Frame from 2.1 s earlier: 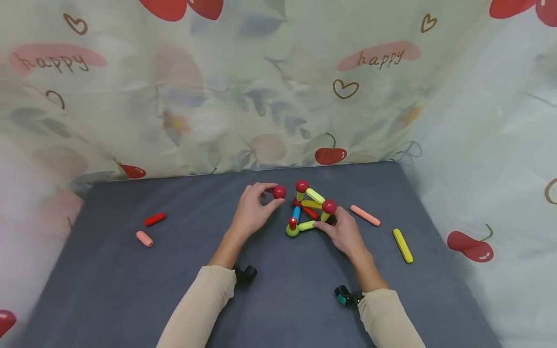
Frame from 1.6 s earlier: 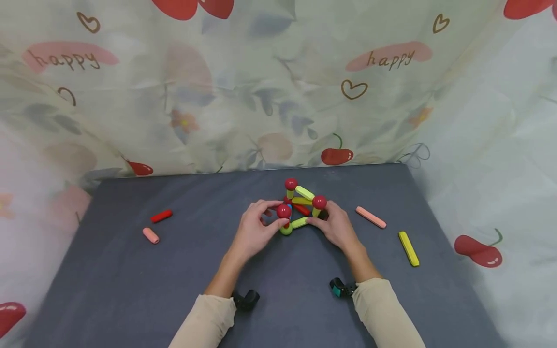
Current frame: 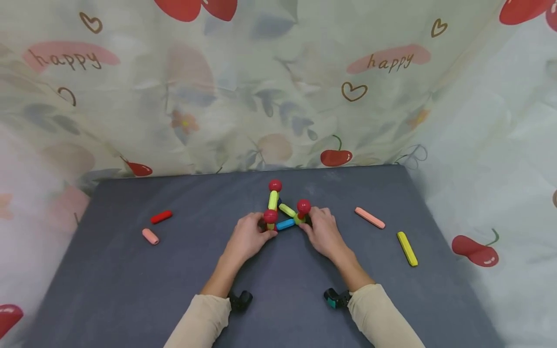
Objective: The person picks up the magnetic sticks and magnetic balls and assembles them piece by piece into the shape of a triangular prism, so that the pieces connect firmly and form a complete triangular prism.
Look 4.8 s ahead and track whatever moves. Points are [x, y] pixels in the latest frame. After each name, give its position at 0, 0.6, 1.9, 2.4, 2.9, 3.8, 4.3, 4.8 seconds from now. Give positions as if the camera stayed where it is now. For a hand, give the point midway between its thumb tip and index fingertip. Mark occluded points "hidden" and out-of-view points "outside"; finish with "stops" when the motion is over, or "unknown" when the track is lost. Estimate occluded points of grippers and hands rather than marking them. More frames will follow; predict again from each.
long pink magnetic stick: [370, 217] [360, 211] [283, 209] [280, 215] [286, 217] stops
short pink magnetic stick: [151, 236] [151, 236] [151, 236] [151, 236] [151, 236] [150, 235] [157, 220] [273, 195]
left hand: [273, 225] [273, 222] [271, 220] [271, 221] [272, 220] [152, 225] [157, 210] [277, 193]
right hand: [301, 218] [351, 207] [284, 211] [280, 214] [294, 214] stops

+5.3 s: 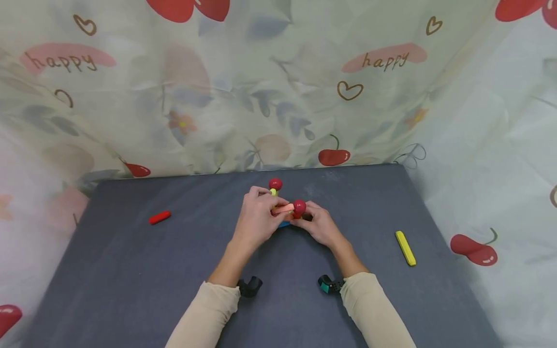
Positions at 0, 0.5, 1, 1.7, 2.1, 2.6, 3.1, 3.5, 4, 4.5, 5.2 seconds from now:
red magnetic ball: [299, 207] [299, 207] [272, 219] [249, 205] stops
magnetic stick-and-ball prism frame: [284, 207] [280, 208] [274, 204] [265, 201] [266, 201] [265, 200] [261, 200] [259, 200] [265, 201] stops
short pink magnetic stick: [284, 209] [282, 209] [264, 204] [255, 190] stops
long yellow magnetic stick: [406, 248] [406, 248] [406, 248] [402, 237] [375, 216] [287, 181] [264, 204] [261, 207] [267, 209] stops
left hand: [290, 208] [270, 209] [269, 212] [255, 214] [255, 213] [255, 213] [255, 213] [255, 213] [256, 213] [254, 215] [162, 216]
right hand: [291, 216] [290, 217] [281, 233] [392, 221] [369, 211] [285, 178] [264, 203] [259, 205] [279, 203] [277, 211] [278, 212]

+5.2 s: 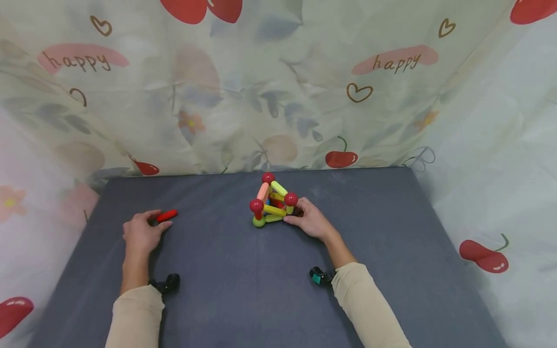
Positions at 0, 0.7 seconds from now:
short red magnetic stick: [166, 216] [262, 189]
left hand: [170, 214] [263, 192]

